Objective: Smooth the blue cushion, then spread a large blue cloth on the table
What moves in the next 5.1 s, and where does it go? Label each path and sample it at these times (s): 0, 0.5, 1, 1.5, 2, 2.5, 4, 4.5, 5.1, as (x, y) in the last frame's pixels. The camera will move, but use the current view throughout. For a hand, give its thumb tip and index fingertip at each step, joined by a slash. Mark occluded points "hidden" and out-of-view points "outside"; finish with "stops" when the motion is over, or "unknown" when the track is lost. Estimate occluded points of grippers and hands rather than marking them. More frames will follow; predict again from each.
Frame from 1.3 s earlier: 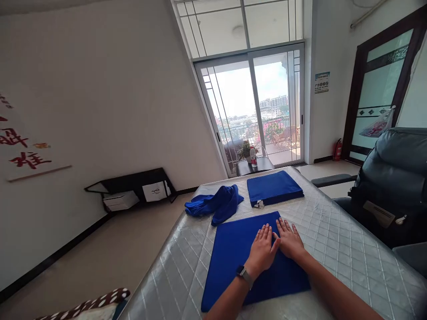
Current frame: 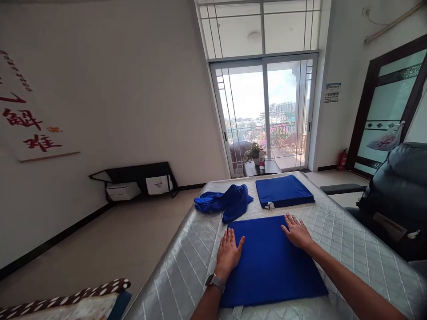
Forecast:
left hand: (244, 239)/(232, 231) (244, 238)/(234, 230) (295, 229)/(290, 219) (276, 228)/(270, 219) (242, 230)/(234, 223) (242, 230)/(235, 223) (283, 230)/(275, 221) (246, 238)/(236, 229) (246, 237)/(235, 229)

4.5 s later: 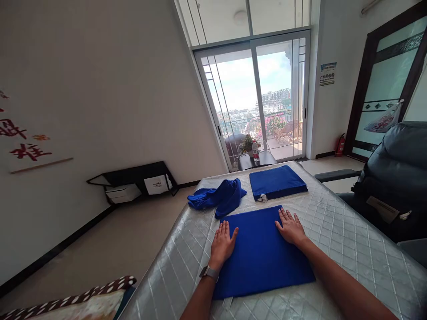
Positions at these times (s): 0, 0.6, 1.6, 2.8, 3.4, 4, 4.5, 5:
left hand: (237, 232)/(227, 223) (236, 231)/(226, 223) (264, 232)/(256, 220) (235, 239)/(226, 229) (235, 240)/(226, 230) (284, 241)/(279, 227) (251, 247)/(243, 233) (232, 254)/(222, 240)
right hand: (276, 222)/(280, 211) (275, 223)/(279, 211) (278, 229)/(282, 216) (278, 229)/(282, 216) (279, 236)/(283, 222) stops

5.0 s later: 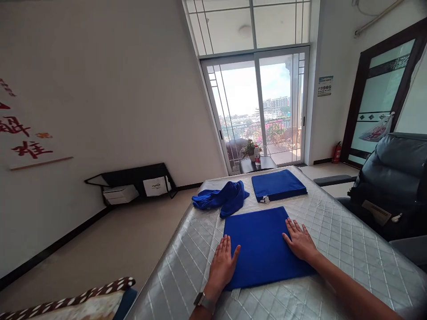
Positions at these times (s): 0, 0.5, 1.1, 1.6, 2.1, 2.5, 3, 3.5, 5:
left hand: (239, 249)/(229, 238) (244, 250)/(235, 236) (290, 246)/(285, 231) (243, 260)/(235, 244) (243, 260)/(233, 245) (266, 260)/(259, 242) (290, 262)/(285, 242) (244, 274)/(233, 255) (290, 232)/(283, 220)

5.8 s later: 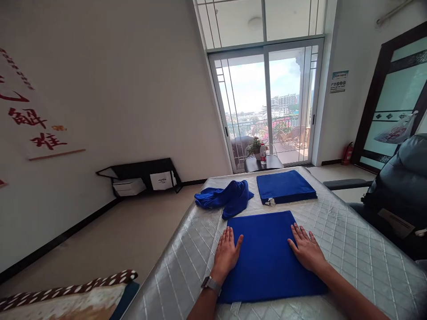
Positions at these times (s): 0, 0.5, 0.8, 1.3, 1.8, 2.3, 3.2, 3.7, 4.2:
left hand: (242, 238)/(231, 229) (242, 238)/(231, 229) (242, 238)/(231, 229) (258, 236)/(249, 224) (294, 223)/(291, 214) (251, 224)/(245, 217) (244, 224)/(237, 217) stops
right hand: (289, 241)/(292, 227) (285, 226)/(287, 214) (285, 225)/(288, 213) (285, 225)/(289, 213) (290, 229)/(287, 216) unknown

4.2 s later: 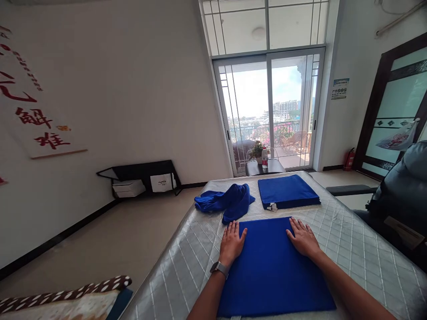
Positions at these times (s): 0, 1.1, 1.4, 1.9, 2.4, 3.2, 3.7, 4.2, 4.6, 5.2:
left hand: (246, 232)/(238, 223) (246, 232)/(239, 223) (246, 232)/(239, 223) (250, 231)/(243, 221) (297, 228)/(294, 220) (245, 233)/(237, 224) (245, 233)/(237, 224) (245, 233)/(237, 224) (246, 232)/(237, 223) (296, 237)/(290, 225)

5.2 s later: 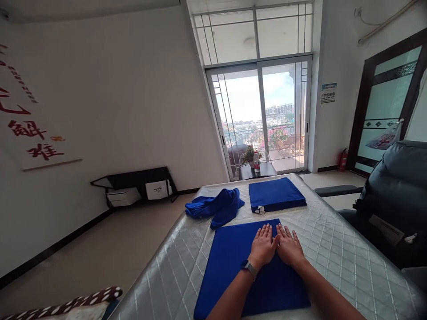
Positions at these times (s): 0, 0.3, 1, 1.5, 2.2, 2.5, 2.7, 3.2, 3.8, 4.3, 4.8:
left hand: (277, 238)/(273, 227) (243, 242)/(238, 232) (229, 246)/(221, 235) (228, 245)/(220, 236) (247, 251)/(240, 236) (282, 252)/(277, 236) (263, 249)/(257, 235) (227, 254)/(219, 242) (226, 255)/(218, 242) (251, 261)/(245, 243) (264, 266)/(258, 247)

